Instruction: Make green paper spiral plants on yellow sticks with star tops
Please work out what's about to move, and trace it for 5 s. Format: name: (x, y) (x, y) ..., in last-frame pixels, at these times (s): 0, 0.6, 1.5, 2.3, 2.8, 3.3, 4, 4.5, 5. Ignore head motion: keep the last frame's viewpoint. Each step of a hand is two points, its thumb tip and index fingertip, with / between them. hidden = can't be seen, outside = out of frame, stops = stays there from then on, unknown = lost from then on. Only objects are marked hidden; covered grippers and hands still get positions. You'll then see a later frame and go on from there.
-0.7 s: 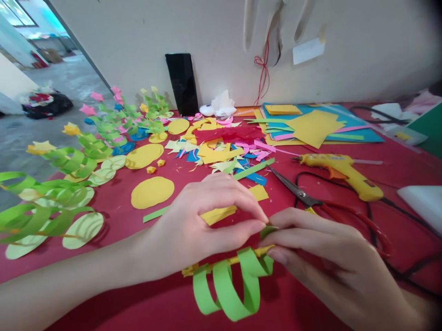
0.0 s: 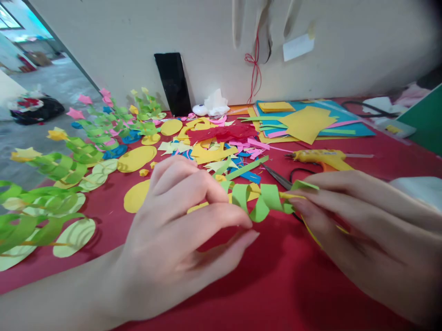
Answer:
green paper spiral on yellow stick with star top: (262, 200) (250, 205) (253, 203) (255, 201) (260, 195) (260, 218) (248, 236) (245, 240) (247, 225)
left hand: (256, 232)/(244, 227) (254, 234)/(242, 232) (257, 252)/(251, 255) (248, 247)/(252, 215) (248, 274)/(258, 271) (255, 225)/(259, 235) (262, 243)/(262, 243) (258, 238)/(252, 247) (253, 238)/(250, 249)
right hand: (302, 200)/(301, 209) (292, 213)/(296, 224) (293, 216)/(295, 224) (292, 226)/(296, 232) (298, 202)/(298, 209) (317, 198)/(301, 207) (305, 220)/(294, 226) (300, 221)/(297, 235) (298, 214)/(290, 218)

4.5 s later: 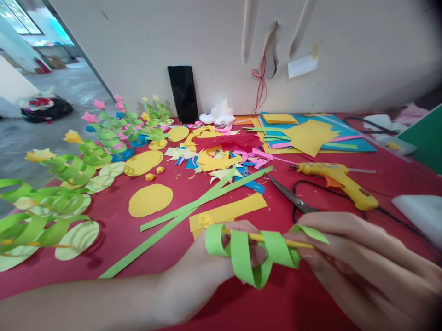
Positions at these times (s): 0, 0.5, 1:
green paper spiral on yellow stick with star top: (254, 252) (255, 237) (257, 233)
left hand: (267, 250)/(260, 259) (260, 250)/(258, 262) (252, 236)/(257, 267)
right hand: (309, 236)/(306, 249) (306, 228)/(298, 232) (307, 226)/(296, 232)

